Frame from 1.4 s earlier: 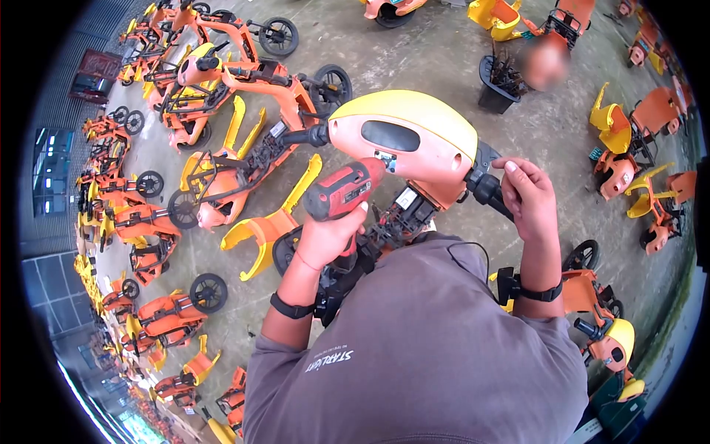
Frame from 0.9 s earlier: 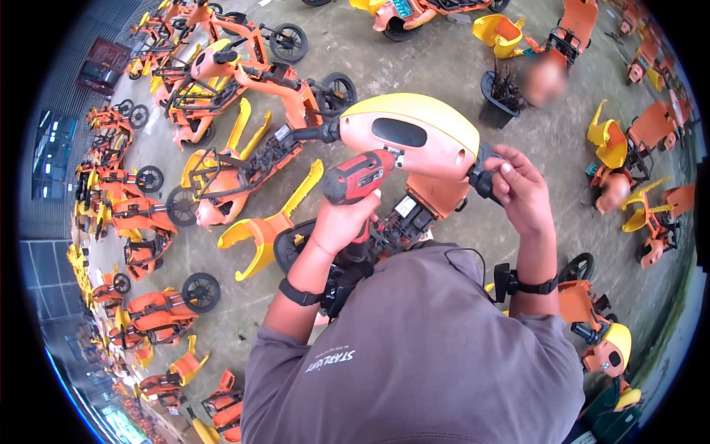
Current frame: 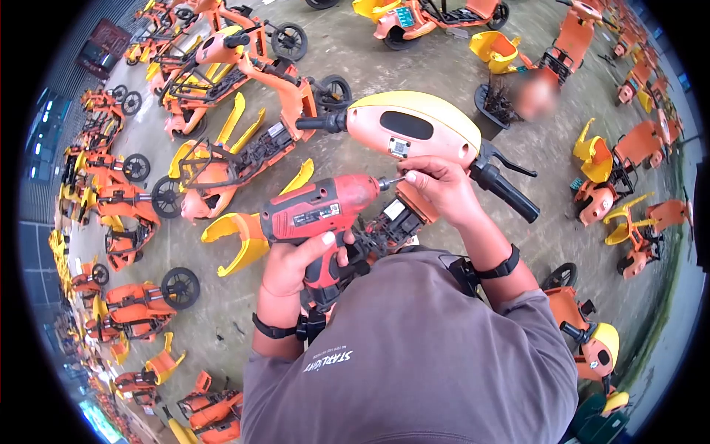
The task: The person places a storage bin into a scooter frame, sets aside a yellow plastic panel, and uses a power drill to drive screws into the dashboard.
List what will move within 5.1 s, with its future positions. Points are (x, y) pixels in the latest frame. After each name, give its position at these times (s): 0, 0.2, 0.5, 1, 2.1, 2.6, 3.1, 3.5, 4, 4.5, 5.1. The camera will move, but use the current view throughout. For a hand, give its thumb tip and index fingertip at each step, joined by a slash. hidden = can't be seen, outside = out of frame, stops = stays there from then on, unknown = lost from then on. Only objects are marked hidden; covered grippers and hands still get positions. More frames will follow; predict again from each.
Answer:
red and black cordless drill: (319, 211) (309, 216) (306, 219) (318, 211) (325, 202) (328, 206) (334, 190) (341, 182) (344, 178) (347, 174) (347, 172)
left hand: (331, 231)/(339, 207) (322, 239)/(331, 212) (321, 240)/(328, 213) (331, 229)/(339, 207) (338, 219)/(347, 200) (345, 223)/(350, 203) (353, 199)/(353, 188) (360, 190)/(358, 179) (363, 187)/(360, 176) (367, 183)/(364, 178) (368, 179)/(366, 176)
right hand: (408, 175)/(402, 162) (397, 176)/(388, 169) (395, 174)/(387, 167) (403, 176)/(395, 167) (401, 172)/(395, 156) (400, 174)/(390, 153) (471, 172)/(464, 163) (506, 159)/(500, 152) (506, 159)/(499, 152) (501, 157)/(493, 150) (493, 154)/(486, 153)

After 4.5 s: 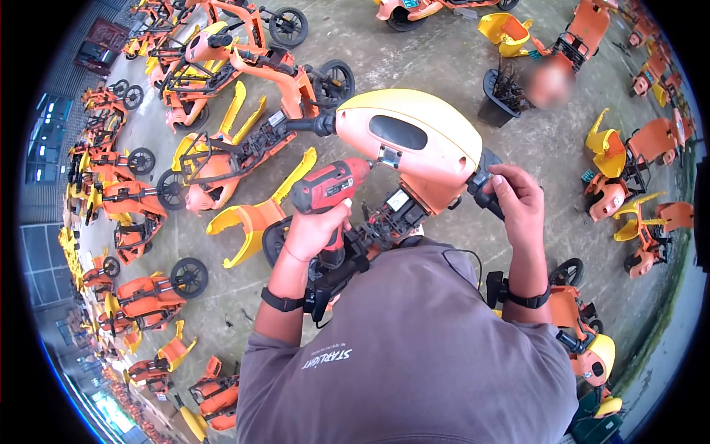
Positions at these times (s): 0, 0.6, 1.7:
red and black cordless drill: (330, 191) (330, 189) (282, 339)
left hand: (351, 201)/(349, 194) (352, 197)/(351, 191) (295, 333)/(291, 330)
right hand: (500, 175)/(492, 166) (491, 172)/(483, 168) (380, 253)/(381, 247)

